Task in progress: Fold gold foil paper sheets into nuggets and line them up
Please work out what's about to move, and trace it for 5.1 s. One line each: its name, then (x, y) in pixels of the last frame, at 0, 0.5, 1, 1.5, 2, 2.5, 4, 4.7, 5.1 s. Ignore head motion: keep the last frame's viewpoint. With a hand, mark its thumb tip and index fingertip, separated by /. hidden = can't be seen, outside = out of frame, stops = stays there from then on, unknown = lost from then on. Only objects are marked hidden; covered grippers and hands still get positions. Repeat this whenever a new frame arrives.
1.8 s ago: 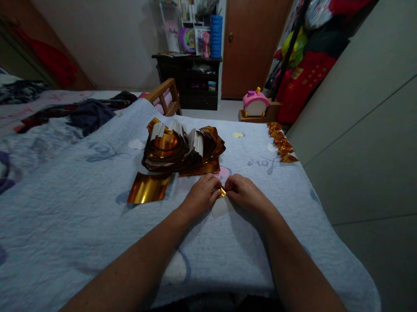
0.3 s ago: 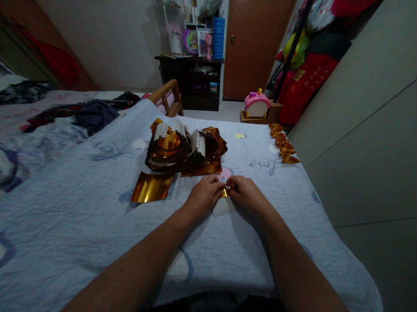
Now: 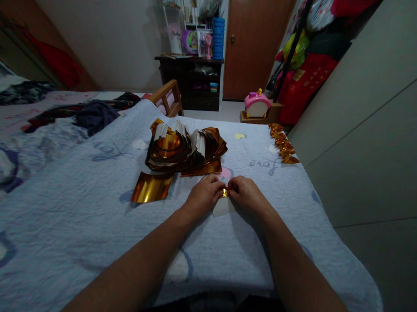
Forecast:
left hand: (221, 191)/(226, 189) (224, 191)/(227, 190) (222, 191)/(226, 190) (223, 192)/(227, 191) (224, 192)/(227, 191) (225, 196)/(227, 193) (224, 198)/(225, 199) (223, 193)/(226, 193) (223, 193)/(228, 193)
right hand: (231, 190)/(227, 190) (230, 189)/(227, 192) (231, 192)/(228, 195) (232, 193)/(228, 197) (230, 194)/(227, 198) (231, 194)/(226, 198) (246, 202)/(232, 200) (235, 195)/(226, 195) (230, 212)/(223, 192)

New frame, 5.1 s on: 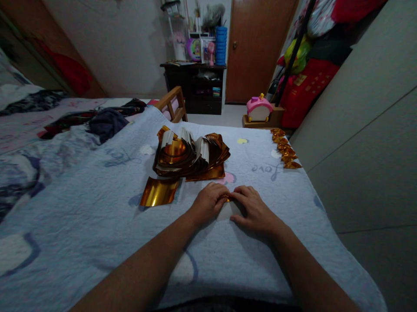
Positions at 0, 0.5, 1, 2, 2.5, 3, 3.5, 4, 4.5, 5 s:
gold foil sheet with white backing: (226, 205) (228, 205) (231, 213) (224, 207) (225, 203) stops
left hand: (226, 198)/(231, 198) (223, 195)/(220, 194) (230, 201)/(231, 201) (227, 189)/(224, 197) (225, 187)/(223, 190) (225, 184)/(223, 185) (222, 195)/(224, 196) (221, 206)/(222, 207) (220, 208)/(220, 209) (221, 210)/(220, 209)
right hand: (233, 216)/(226, 196) (236, 198)/(231, 201) (235, 199)/(233, 200) (235, 197)/(238, 207) (235, 217)/(227, 196) (235, 211)/(223, 201) (226, 212)/(221, 217) (228, 208)/(225, 211) stops

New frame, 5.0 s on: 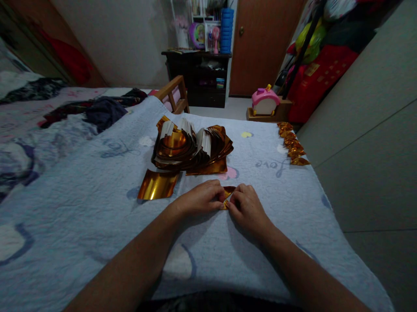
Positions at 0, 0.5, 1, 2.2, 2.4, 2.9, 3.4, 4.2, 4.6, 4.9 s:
gold foil sheet with white backing: (227, 199) (227, 199) (227, 199) (226, 198) (227, 198) (232, 199) (231, 197) (234, 199) stops
left hand: (222, 206)/(222, 205) (223, 206)/(222, 204) (222, 206)/(221, 204) (225, 207)/(221, 204) (224, 207)/(221, 204) (222, 205)/(221, 204) (222, 207)/(230, 186) (228, 206)/(234, 197) (230, 206)/(242, 193) (230, 207)/(239, 198)
right hand: (230, 201)/(230, 206) (230, 200)/(230, 206) (230, 200)/(230, 205) (229, 202)/(229, 203) (229, 203)/(229, 201) (239, 203)/(237, 192) (239, 196)/(242, 195) (244, 194)/(243, 189) (242, 197)/(242, 189) (247, 196)/(240, 194)

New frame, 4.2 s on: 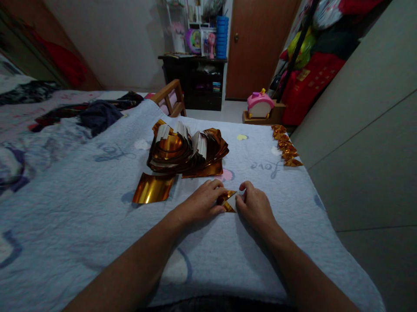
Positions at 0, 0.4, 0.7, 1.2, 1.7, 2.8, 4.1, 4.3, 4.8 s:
left hand: (223, 208)/(230, 199) (226, 209)/(237, 195) (226, 209)/(235, 200) (224, 208)/(236, 199) (225, 208)/(234, 200) (227, 210)/(235, 197) (231, 212)/(232, 200) (226, 206)/(231, 199) (225, 203)/(231, 196)

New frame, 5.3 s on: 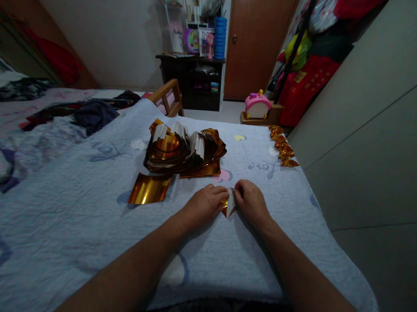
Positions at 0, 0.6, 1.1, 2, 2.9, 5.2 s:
right hand: (236, 190)/(234, 192) (236, 192)/(234, 193) (234, 196)/(233, 198) (235, 197)/(230, 199) (233, 197)/(230, 201) (234, 198)/(228, 202)

